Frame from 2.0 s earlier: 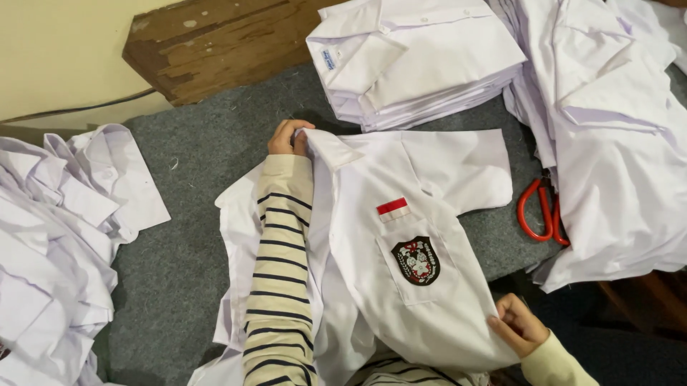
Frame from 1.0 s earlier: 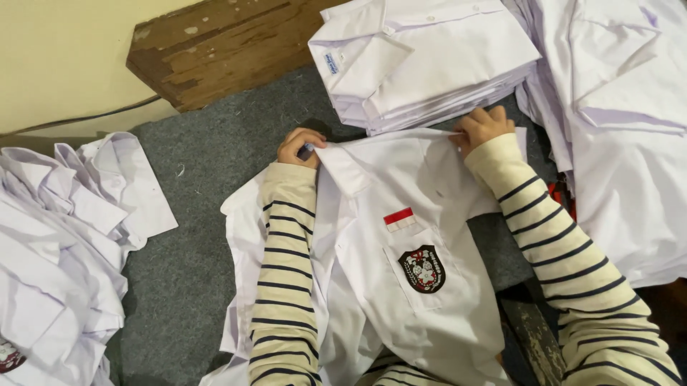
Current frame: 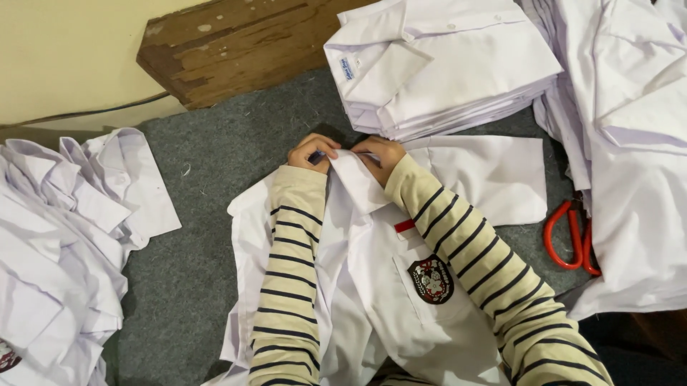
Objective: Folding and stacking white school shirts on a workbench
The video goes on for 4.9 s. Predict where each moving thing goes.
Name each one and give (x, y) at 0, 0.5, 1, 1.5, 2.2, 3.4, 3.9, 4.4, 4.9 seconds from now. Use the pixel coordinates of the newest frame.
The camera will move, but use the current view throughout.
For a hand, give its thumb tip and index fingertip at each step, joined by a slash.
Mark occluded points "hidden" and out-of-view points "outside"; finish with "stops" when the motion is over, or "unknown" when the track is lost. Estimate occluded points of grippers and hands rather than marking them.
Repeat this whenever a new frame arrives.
white short-sleeved school shirt with badge: (356, 273) (354, 271) (352, 274) (345, 282) (354, 289) (369, 284) (364, 280) (367, 275) (366, 270)
left hand: (336, 152)/(335, 158) (334, 151)/(340, 144) (315, 152)/(309, 133) (276, 350)/(243, 340) outside (183, 374)/(177, 376) (93, 304)/(82, 317) (296, 176)/(290, 162) (299, 178)/(297, 170)
right hand: (357, 155)/(351, 150) (358, 152)/(357, 148) (359, 155)/(364, 151) (358, 153)/(360, 151) (360, 152)/(362, 153) (322, 180)/(327, 179) (315, 165)/(319, 163) (317, 158)/(314, 147) (316, 163)/(314, 154)

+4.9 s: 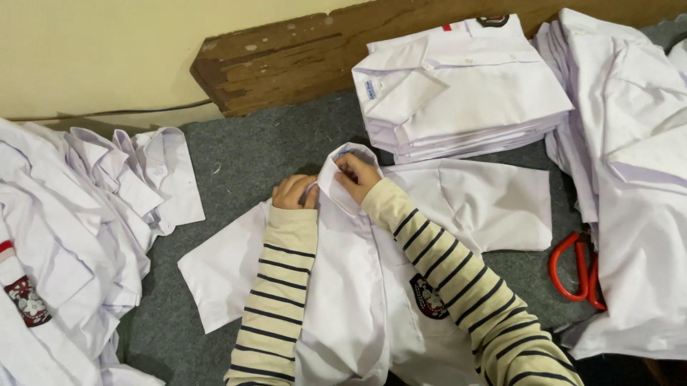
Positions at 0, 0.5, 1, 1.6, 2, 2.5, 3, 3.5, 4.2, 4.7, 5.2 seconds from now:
left hand: (318, 187)/(316, 179) (315, 183)/(314, 180) (310, 182)/(312, 178) (313, 184)/(311, 180) (295, 179)/(302, 174) (325, 188)/(316, 179) (329, 193)/(321, 185) (326, 191)/(317, 183) (311, 180)/(307, 179) (313, 180)/(306, 178) (316, 183)/(301, 176)
right hand: (335, 175)/(334, 167) (335, 176)/(336, 173) (331, 177)/(330, 172) (329, 178)/(329, 175) (353, 154)/(351, 132) (353, 153)/(357, 155) (332, 172)/(339, 173) (349, 163)/(353, 160) (357, 164)/(363, 161) (356, 161)/(365, 157) (375, 175)/(373, 136)

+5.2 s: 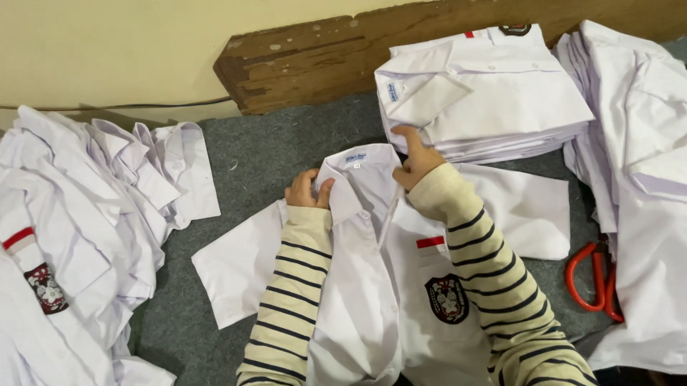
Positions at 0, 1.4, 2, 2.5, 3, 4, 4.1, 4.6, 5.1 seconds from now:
left hand: (333, 182)/(318, 174) (392, 163)/(379, 165) (386, 160)/(378, 157) (386, 160)/(382, 157) (387, 161)/(381, 155) (381, 155)/(378, 151) (382, 154)/(379, 153) (377, 165)/(374, 151) (390, 173)/(391, 157)
right hand: (395, 175)/(394, 136) (490, 185)/(507, 169) (519, 179)/(540, 177) (414, 184)/(409, 181) (394, 167)/(395, 164) (451, 360)/(456, 358) (452, 384)/(458, 382) (397, 374)/(404, 352) (372, 370)/(363, 345)

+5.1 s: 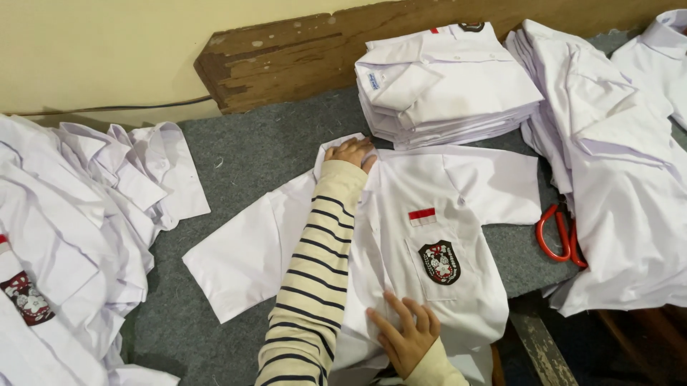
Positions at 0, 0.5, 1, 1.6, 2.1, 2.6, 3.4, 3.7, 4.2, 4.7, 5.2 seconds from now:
white short-sleeved school shirt with badge: (378, 257) (382, 260) (378, 264) (379, 270) (384, 287) (389, 307) (382, 283) stops
left hand: (375, 157)/(373, 143) (357, 148)/(355, 128) (281, 342)/(280, 378) outside outside (220, 372)/(205, 363) (197, 313)/(171, 326) (197, 307)/(165, 315) (179, 306)/(177, 299) (183, 304)/(174, 298) (345, 307)/(344, 313)
right hand: (382, 333)/(371, 311) (401, 350)/(389, 332) (516, 312)/(523, 303) (512, 312)/(523, 299) (547, 319)/(549, 303) (509, 297)/(528, 270) (333, 181)/(342, 178) (332, 178)/(341, 175) (317, 158)/(328, 160) (321, 157)/(329, 160) (318, 161)/(326, 164)

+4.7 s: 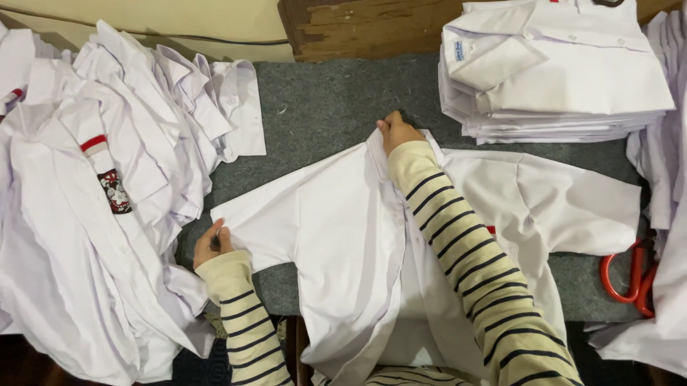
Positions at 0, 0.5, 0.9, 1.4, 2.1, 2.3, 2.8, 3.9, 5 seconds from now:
white short-sleeved school shirt with badge: (408, 257) (407, 258) (414, 261) (418, 259) (416, 253) stops
left hand: (226, 229)/(220, 221) (364, 274)/(362, 279) (424, 317)/(417, 310) (363, 206)/(370, 203) (365, 144)/(363, 141) (362, 144)/(361, 142) (360, 143)/(359, 141) (365, 147)/(364, 139) (394, 163)/(398, 162)
right hand: (380, 122)/(387, 127) (375, 126)/(383, 130) (376, 126)/(383, 128) (376, 128)/(384, 128) (380, 128)/(387, 127) (379, 128)/(386, 127) (379, 127)/(386, 128) (384, 123)/(389, 125) (424, 164)/(423, 158)

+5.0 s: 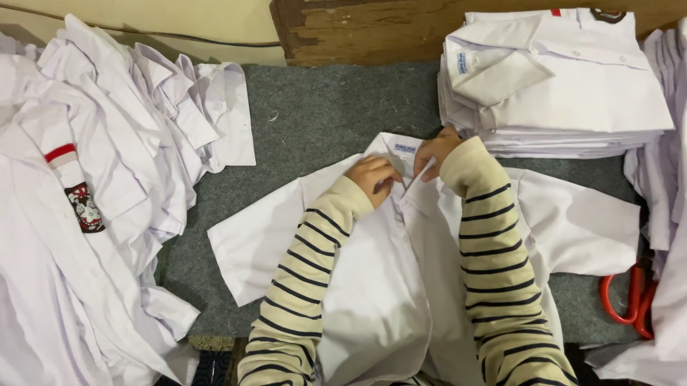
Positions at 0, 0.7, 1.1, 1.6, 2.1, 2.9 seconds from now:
left hand: (393, 180)/(396, 179) (412, 178)/(401, 176) (436, 154)/(424, 151) (431, 153)/(423, 146) stops
right hand: (422, 180)/(422, 173) (453, 169)/(454, 156) (457, 179)/(455, 163) (461, 167)/(459, 159) (455, 164)/(455, 153) (453, 155)/(460, 157)

